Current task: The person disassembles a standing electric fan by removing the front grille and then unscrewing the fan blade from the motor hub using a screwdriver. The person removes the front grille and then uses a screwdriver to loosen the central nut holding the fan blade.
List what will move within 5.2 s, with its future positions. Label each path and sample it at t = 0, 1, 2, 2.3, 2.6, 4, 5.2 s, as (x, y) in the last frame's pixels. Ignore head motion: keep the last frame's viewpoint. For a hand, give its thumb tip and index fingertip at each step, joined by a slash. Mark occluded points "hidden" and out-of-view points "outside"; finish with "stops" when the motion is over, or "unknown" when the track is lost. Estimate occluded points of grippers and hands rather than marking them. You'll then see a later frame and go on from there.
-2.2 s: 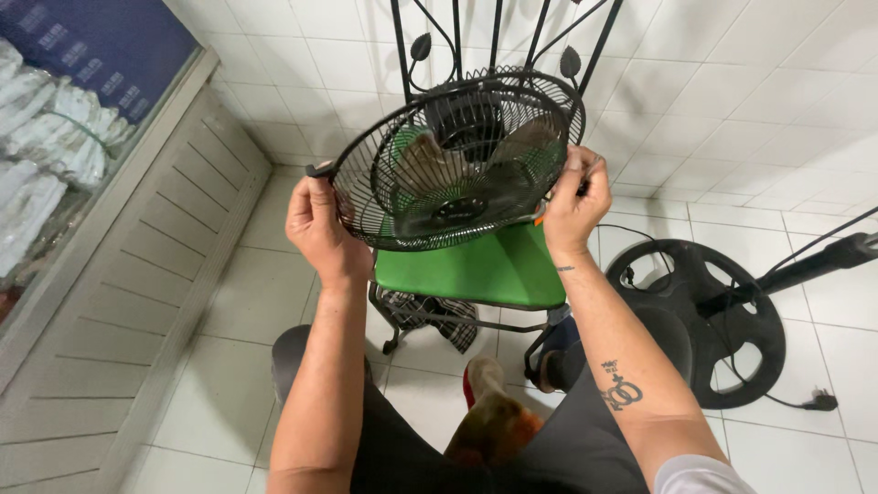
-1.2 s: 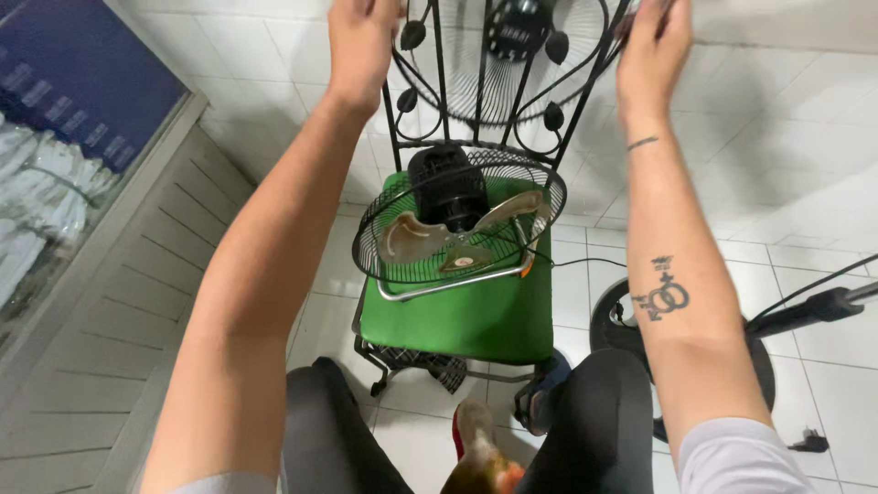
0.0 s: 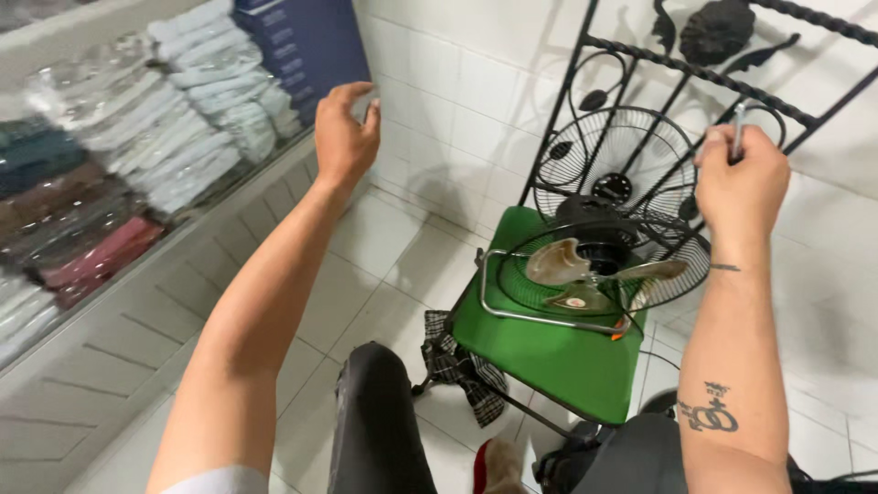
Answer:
fan body with rear grille and chrome stand: (601, 261) (601, 261) (601, 261) (601, 261) (601, 261) (621, 215) (605, 267)
stained three-wing fan blade: (595, 279) (595, 279) (595, 279) (595, 279) (595, 279) (595, 215) (589, 255)
black-handled screwdriver: (737, 140) (151, 28) (237, 29) (455, 151) (595, 265) (703, 282) (667, 323)
left hand: (375, 105)/(367, 89) (67, 46)/(48, 28) (134, 16)/outside (416, 145)/(414, 129) (548, 247)/(548, 232) (498, 179)/(521, 206) (560, 189)/(551, 219)
right hand: (709, 135)/(703, 143) (154, 46)/(142, 16) (216, 46)/(221, 38) (423, 156)/(422, 146) (570, 262)/(579, 259) (675, 268)/(678, 266) (647, 324)/(649, 336)

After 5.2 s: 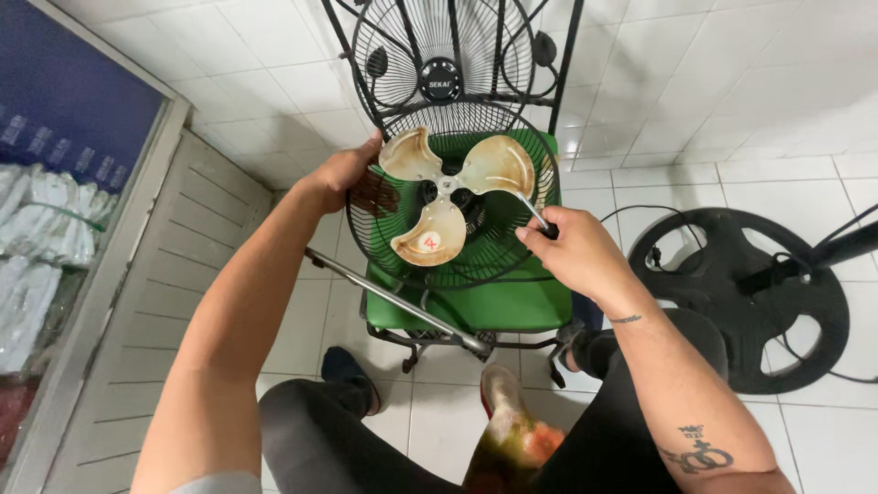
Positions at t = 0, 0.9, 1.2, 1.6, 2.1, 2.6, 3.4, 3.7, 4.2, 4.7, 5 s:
black-handled screwdriver: (540, 220) (550, 193) (519, 234) (502, 221) (470, 212) (487, 224) (471, 214) (467, 215) (481, 231) (477, 224) (468, 217)
left hand: (377, 135)/(397, 167) (452, 207)/(441, 171) (485, 226)/(482, 209) (451, 207)/(450, 201) (431, 197)/(433, 194) (435, 206)/(435, 199) (441, 206)/(442, 200) (446, 207)/(445, 196) (445, 209)/(435, 178) (440, 203)/(435, 183) (412, 201)/(416, 173)
right hand: (520, 234)/(533, 243) (524, 199)/(522, 209) (501, 212)/(497, 225) (507, 211)/(477, 206) (479, 237)/(467, 197) (482, 238)/(465, 206) (482, 239)/(465, 200) (478, 241)/(461, 203) (475, 246)/(458, 203) (479, 238)/(458, 199) (485, 234)/(458, 205)

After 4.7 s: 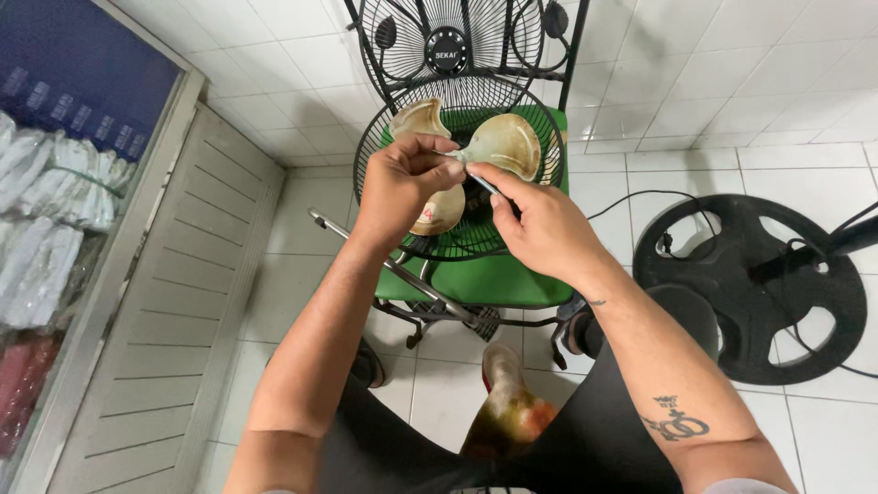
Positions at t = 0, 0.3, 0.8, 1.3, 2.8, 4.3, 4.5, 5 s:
black-handled screwdriver: (491, 189) (482, 183) (471, 175) stops
left hand: (454, 168)/(450, 147) (427, 166)/(431, 138) (427, 175)/(446, 151) (427, 174)/(445, 153) (438, 174)/(440, 151) (450, 173)/(438, 149) stops
right hand: (493, 203)/(472, 163) (499, 201)/(473, 172) (488, 191)/(468, 168) (485, 187)/(466, 166) (477, 184)/(476, 164) (482, 186)/(484, 173) (480, 185)/(484, 177) (483, 186)/(491, 167)

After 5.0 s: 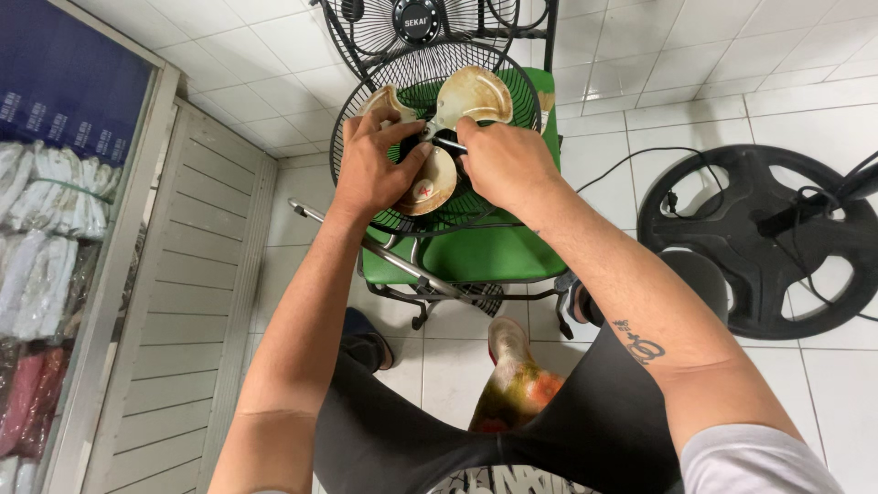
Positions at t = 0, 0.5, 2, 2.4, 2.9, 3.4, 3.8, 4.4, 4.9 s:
black-handled screwdriver: (453, 145) (454, 145) (458, 143) (458, 142) (459, 141) (464, 141) (459, 134) (452, 138) (444, 129)
left hand: (427, 152)/(419, 125) (427, 152)/(420, 125) (428, 152)/(423, 127) (425, 156)/(429, 128) (424, 153)/(425, 122) (437, 142)/(436, 121) (415, 119)/(428, 115) (416, 127)/(423, 122) (408, 110)/(417, 105)
right hand: (466, 160)/(473, 139) (462, 160)/(470, 146) (465, 155)/(476, 147) (465, 149)/(480, 150) (471, 148)/(483, 151) (471, 149)/(474, 145) (462, 144)/(458, 131) (469, 146)/(455, 139) (458, 138)/(442, 130)

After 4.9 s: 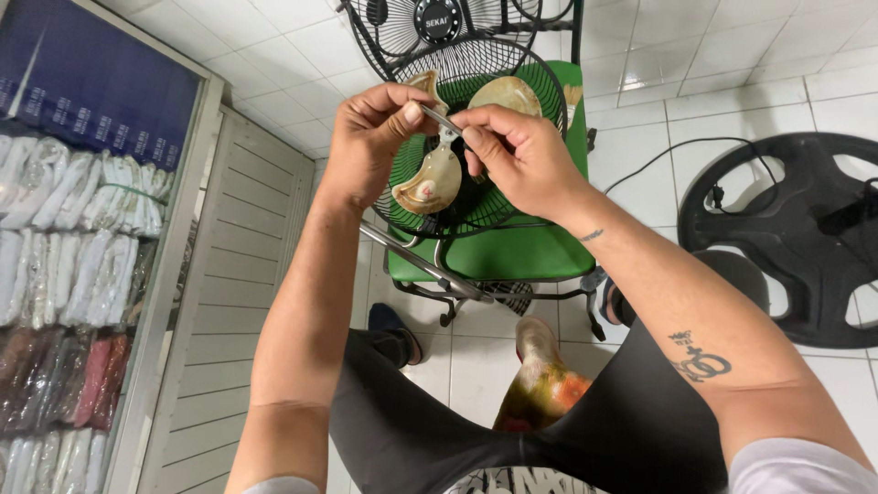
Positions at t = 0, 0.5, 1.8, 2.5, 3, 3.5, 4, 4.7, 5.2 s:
black-handled screwdriver: (451, 126) (442, 131) (466, 134) (476, 151) (466, 147) (467, 149) (465, 146) (463, 140) (459, 140)
left hand: (417, 109)/(426, 104) (402, 116)/(417, 108) (433, 110)/(439, 117) (434, 145)/(434, 119) (436, 147)/(440, 127) stops
right hand: (466, 135)/(451, 128) (456, 148)/(446, 122) (468, 149)/(447, 108) (485, 160)/(464, 140) (479, 159)/(462, 140) (476, 161)/(461, 141) (472, 156)/(467, 143) (476, 148)/(482, 144) (466, 142)/(476, 135)

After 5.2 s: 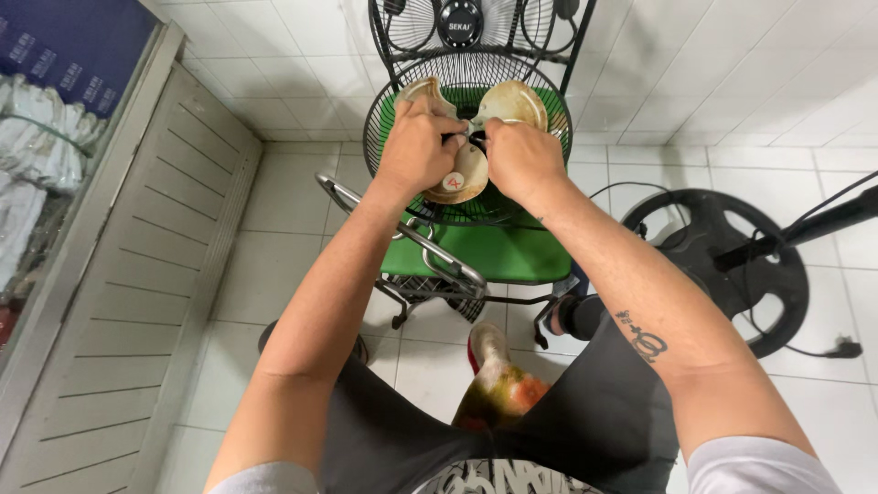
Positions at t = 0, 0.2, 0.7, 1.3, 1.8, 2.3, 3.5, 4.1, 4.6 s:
black-handled screwdriver: (479, 141) (480, 140) (479, 146) (479, 144) (481, 139) (497, 139) (498, 128) (493, 139) (528, 110)
left hand: (459, 142)/(465, 125) (458, 143)/(464, 125) (457, 144)/(463, 127) (456, 141)/(464, 124) (455, 140)/(463, 123) (457, 140)/(464, 118) (443, 143)/(459, 120) stops
right hand: (487, 144)/(495, 140) (486, 145)/(497, 135) (493, 151)/(493, 153) (493, 150)/(492, 155) (489, 148)/(494, 152) (498, 148)/(507, 147) (497, 136)/(484, 128) (501, 146)/(483, 141) (523, 117)/(524, 105)

